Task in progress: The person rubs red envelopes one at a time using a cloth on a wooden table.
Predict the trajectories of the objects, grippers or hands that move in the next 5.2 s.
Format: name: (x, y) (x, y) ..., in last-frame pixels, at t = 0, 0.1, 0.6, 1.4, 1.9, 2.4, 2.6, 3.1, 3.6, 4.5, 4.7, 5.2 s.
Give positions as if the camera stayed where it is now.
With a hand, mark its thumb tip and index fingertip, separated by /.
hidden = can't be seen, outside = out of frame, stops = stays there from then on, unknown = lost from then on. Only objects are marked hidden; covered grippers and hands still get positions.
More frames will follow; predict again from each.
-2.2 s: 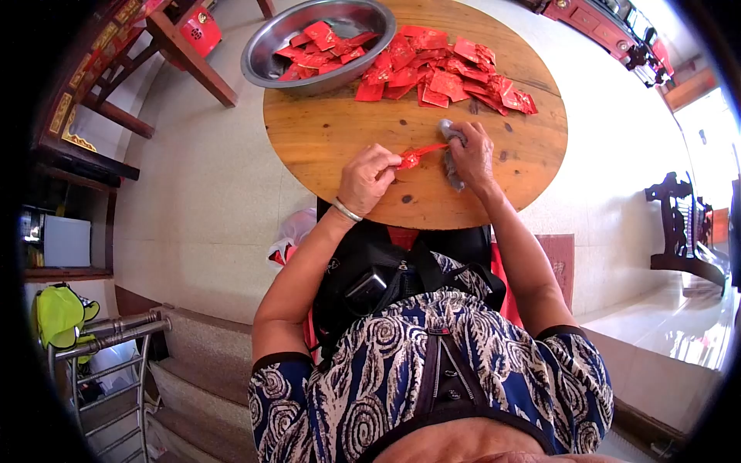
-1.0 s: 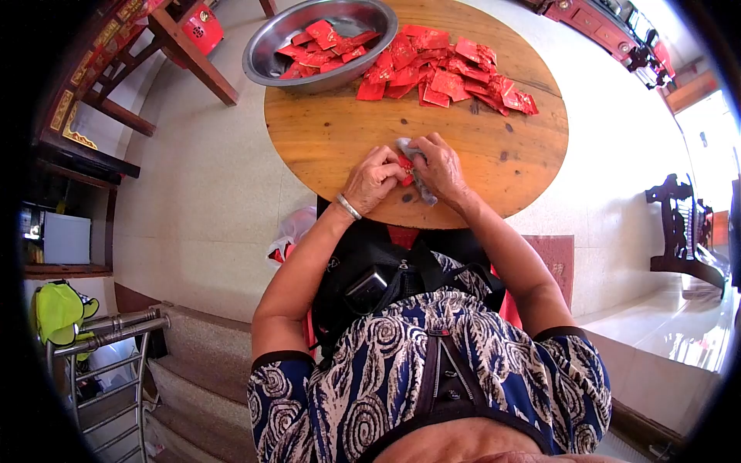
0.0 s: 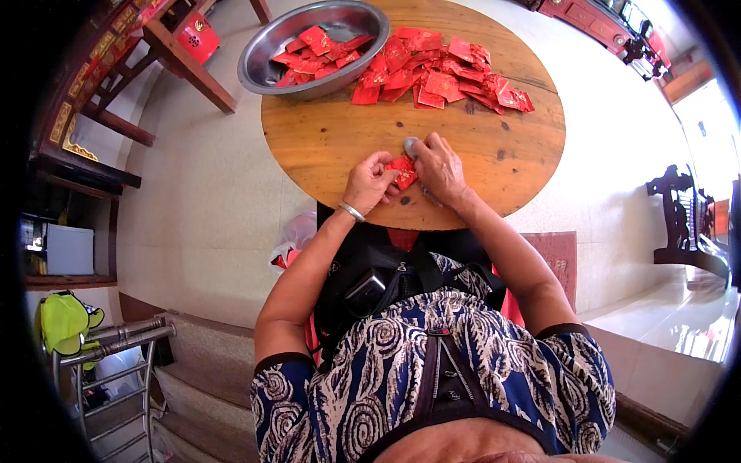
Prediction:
grey cloth: (420, 171) (420, 171) (437, 159) (401, 174) (413, 167) (441, 156) (447, 148) (403, 175) (417, 169) (412, 173) (405, 178) (413, 174)
right hand: (420, 158)/(417, 149) (421, 158)/(416, 150) (438, 148)/(433, 137) (403, 166)/(396, 156) (416, 160)/(408, 148) (443, 145)/(438, 134) (449, 137)/(445, 121) (405, 163)/(396, 154) (416, 157)/(408, 145) (415, 159)/(409, 145) (406, 166)/(400, 155) (412, 160)/(408, 150)

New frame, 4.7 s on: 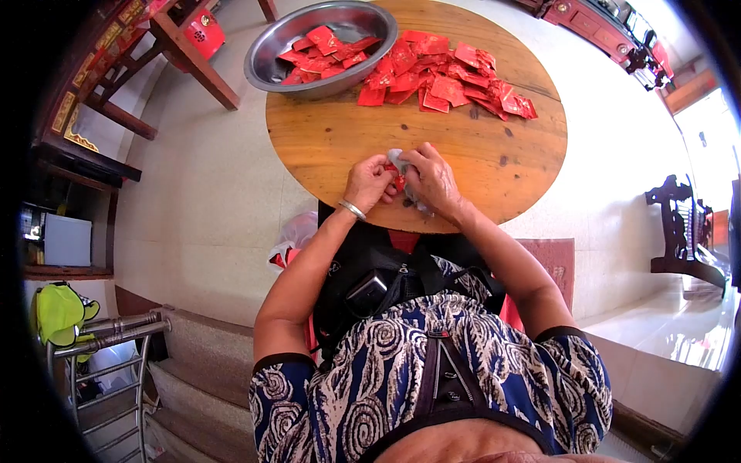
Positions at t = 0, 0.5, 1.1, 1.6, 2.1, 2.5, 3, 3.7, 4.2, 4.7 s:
red envelope with gold print: (402, 178) (406, 173) (411, 170) (414, 169) (406, 175) stops
grey cloth: (409, 181) (417, 177) (431, 170) (443, 163) (412, 175) (416, 176) (433, 170) (417, 170) (417, 176) (434, 170)
right hand: (410, 168)/(404, 157) (416, 163)/(412, 153) (433, 158)/(427, 146) (447, 150)/(444, 139) (416, 165)/(406, 152) (419, 162)/(412, 152) (436, 157)/(431, 145) (420, 161)/(413, 145) (419, 164)/(411, 151) (435, 158)/(430, 147)

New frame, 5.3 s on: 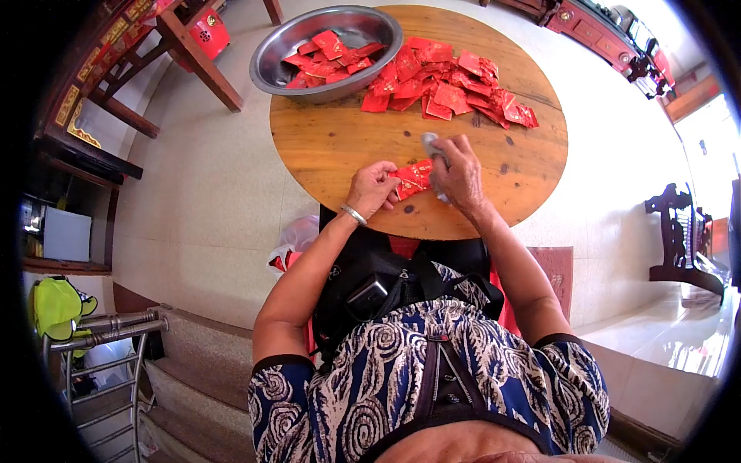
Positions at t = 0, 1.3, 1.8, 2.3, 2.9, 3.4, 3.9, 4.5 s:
grey cloth: (438, 167) (438, 177) (433, 172) (414, 187) (429, 181) (438, 170) (412, 182) (435, 177)
right hand: (442, 158)/(439, 143) (440, 164)/(437, 155) (434, 162)/(431, 151) (416, 173)/(411, 164) (430, 169)/(427, 159) (442, 159)/(440, 148) (415, 173)/(412, 165) (437, 167)/(435, 157)

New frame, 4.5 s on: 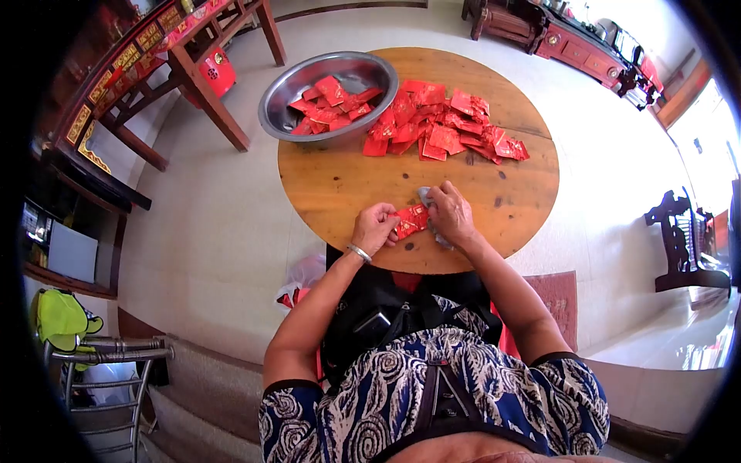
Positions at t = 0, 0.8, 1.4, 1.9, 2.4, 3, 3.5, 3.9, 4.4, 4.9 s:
red envelope with gold print: (413, 219) (399, 229) (406, 221) (414, 219) (399, 229) (402, 225) (409, 221) (413, 220) (402, 229) (411, 220)
grey cloth: (432, 215) (409, 215) (420, 209) (440, 202) (415, 209) (413, 213) (428, 204) (440, 204) (411, 226) (427, 218)
right hand: (434, 206)/(431, 197) (412, 214)/(409, 206) (421, 212)/(421, 202) (440, 201)/(441, 192) (417, 212)/(416, 202) (415, 214)/(416, 206) (425, 208)/(426, 198) (442, 195)/(443, 191) (414, 214)/(411, 206) (430, 204)/(426, 196)

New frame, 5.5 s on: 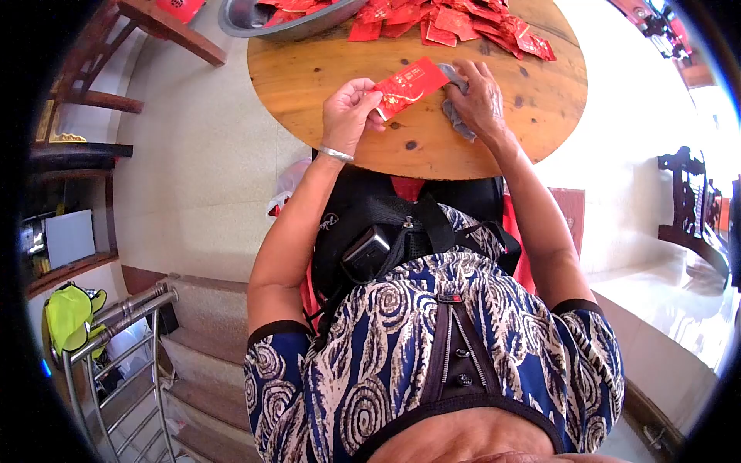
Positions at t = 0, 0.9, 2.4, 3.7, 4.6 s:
red envelope with gold print: (409, 88) (420, 95) (405, 114) (406, 110) (410, 110)
grey cloth: (455, 101) (456, 110) (402, 117) (417, 101) (427, 100)
left hand: (378, 92)/(377, 85) (391, 100)/(394, 95) (396, 110)/(395, 110) stops
right hand: (455, 85)/(454, 69) (434, 96)/(439, 85) (405, 109)/(397, 96) (426, 92)/(421, 76) (433, 93)/(430, 86)

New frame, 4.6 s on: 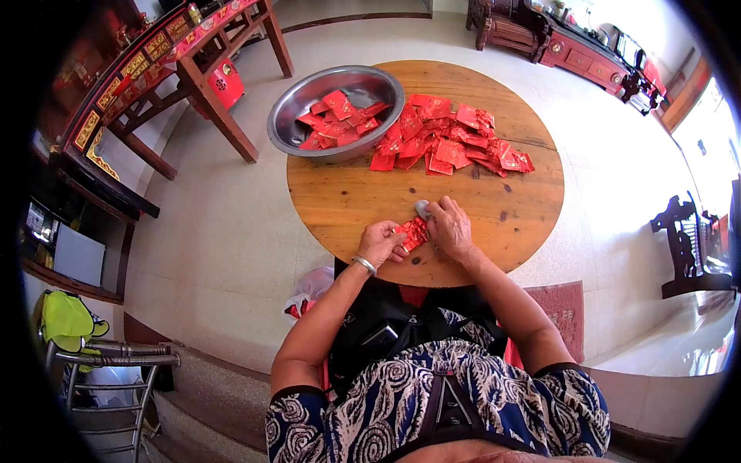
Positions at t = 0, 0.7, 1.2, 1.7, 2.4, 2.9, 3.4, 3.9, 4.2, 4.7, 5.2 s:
grey cloth: (428, 223) (419, 225) (416, 233) (432, 222) (423, 226) (420, 229) (443, 217) (420, 228) (415, 235) (423, 226) (449, 217)
right hand: (433, 217)/(431, 212) (423, 222)/(419, 208) (420, 224)/(417, 215) (435, 217)/(434, 211) (427, 220)/(424, 208) (423, 224)/(418, 214) (447, 212)/(446, 204) (422, 222)/(420, 210) (418, 226)/(411, 215) (428, 222)/(424, 214) (454, 211)/(453, 201)

